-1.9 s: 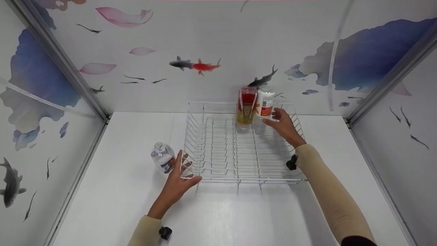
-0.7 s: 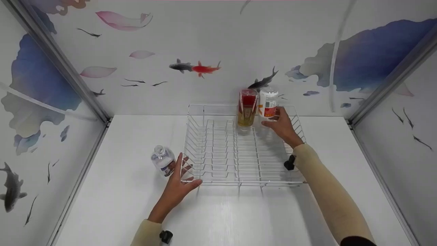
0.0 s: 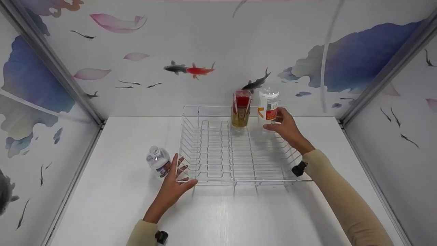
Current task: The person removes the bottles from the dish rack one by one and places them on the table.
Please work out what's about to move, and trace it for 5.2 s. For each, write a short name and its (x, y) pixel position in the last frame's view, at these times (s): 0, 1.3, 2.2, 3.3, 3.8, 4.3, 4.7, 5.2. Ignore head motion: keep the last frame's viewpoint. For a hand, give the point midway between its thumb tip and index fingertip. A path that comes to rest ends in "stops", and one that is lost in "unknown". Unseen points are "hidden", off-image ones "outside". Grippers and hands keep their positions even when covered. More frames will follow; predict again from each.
clear bottle with white and red label: (268, 109) (270, 121) (269, 127) (264, 135) (263, 137) (260, 142) (256, 147) (254, 155)
left hand: (191, 166) (191, 167) (188, 173) (188, 173) (196, 172) (201, 172) (207, 173) (213, 175)
right hand: (270, 118) (274, 131) (274, 137) (270, 143) (269, 146) (267, 150) (264, 156) (263, 162)

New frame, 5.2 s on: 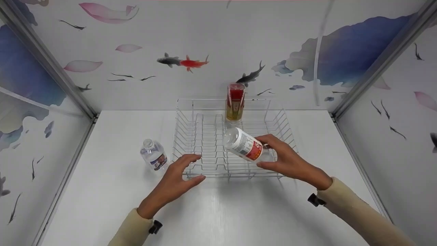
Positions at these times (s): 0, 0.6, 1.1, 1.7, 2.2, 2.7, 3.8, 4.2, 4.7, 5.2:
clear bottle with white and red label: (248, 147) (245, 155) (244, 162) (241, 170) (239, 174) (239, 177) (240, 180) (239, 181) (242, 184) (244, 185)
left hand: (207, 167) (216, 169) (224, 172) (228, 172) (232, 176) (233, 180) (233, 183) (234, 185) (242, 188) (244, 189)
right hand: (257, 154) (255, 160) (255, 166) (253, 171) (252, 174) (252, 176) (251, 178) (250, 180) (248, 185) (251, 165)

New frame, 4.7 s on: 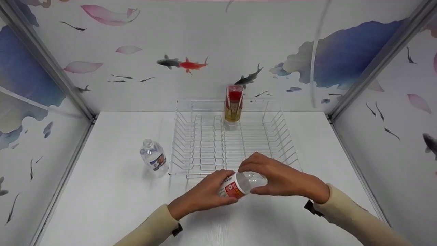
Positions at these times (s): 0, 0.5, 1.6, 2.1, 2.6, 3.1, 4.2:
clear bottle with white and red label: (241, 184) (242, 185) (257, 193) (265, 192) (269, 189) stops
left hand: (241, 188) (243, 189) (259, 197) (267, 196) (273, 192) (274, 189) (259, 192)
right hand: (247, 185) (249, 165) (260, 146) (260, 145) (261, 143) (265, 143) (267, 138)

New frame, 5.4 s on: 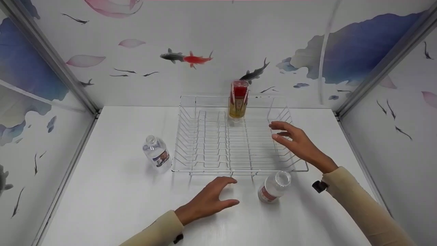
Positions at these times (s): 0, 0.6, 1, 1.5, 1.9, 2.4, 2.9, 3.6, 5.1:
left hand: (242, 191) (229, 185) (222, 183) (207, 179) (198, 176) (184, 172) (179, 169) (182, 164) (188, 160)
right hand: (274, 131) (273, 129) (271, 128) (271, 127) (271, 127) (269, 124) (266, 122) (264, 121) (258, 113)

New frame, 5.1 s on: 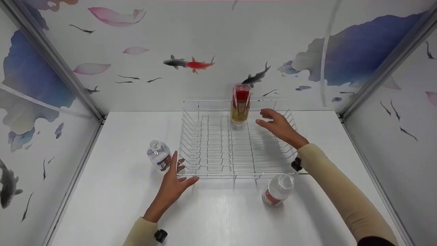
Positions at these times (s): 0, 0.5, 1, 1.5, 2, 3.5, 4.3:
bottle with red and gold label: (240, 105) (240, 105) (240, 105) (240, 105) (240, 105) (240, 105) (250, 104)

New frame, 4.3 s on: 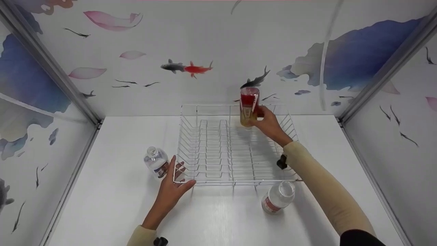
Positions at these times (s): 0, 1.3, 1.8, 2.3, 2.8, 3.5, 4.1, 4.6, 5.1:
bottle with red and gold label: (249, 109) (260, 118) (261, 121) (258, 126) (256, 129) (254, 134) (253, 137) (252, 140) (250, 141)
right hand: (253, 114) (263, 124) (265, 128) (263, 132) (261, 136) (260, 141) (259, 144) (259, 146) (256, 148)

